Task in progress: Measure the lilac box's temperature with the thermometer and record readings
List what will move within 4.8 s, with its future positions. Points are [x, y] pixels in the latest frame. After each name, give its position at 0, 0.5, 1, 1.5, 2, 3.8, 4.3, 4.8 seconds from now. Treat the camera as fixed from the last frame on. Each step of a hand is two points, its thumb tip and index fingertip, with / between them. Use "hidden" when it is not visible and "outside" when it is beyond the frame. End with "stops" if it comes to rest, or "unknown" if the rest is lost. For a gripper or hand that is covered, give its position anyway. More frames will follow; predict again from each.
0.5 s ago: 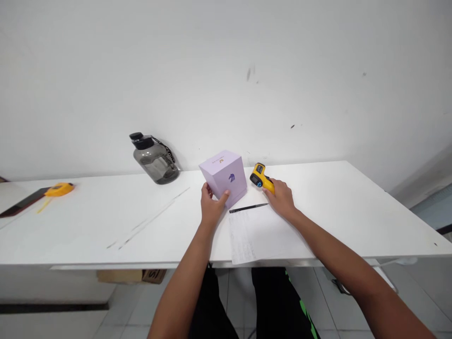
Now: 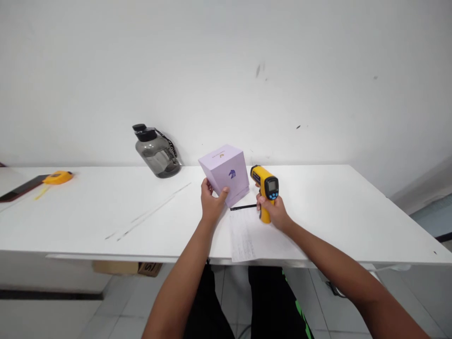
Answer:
lilac box: [225, 174] [228, 175] [234, 179] [234, 178] [222, 173] [217, 174] stops
yellow infrared thermometer: [266, 188] [255, 196] [255, 198] [255, 199] [257, 196] [270, 184] stops
right hand: [255, 199]/[258, 200] [246, 210]/[251, 212] [246, 214]/[254, 217] [244, 217]/[251, 217] [248, 209]/[254, 205] [259, 194]/[265, 190] stops

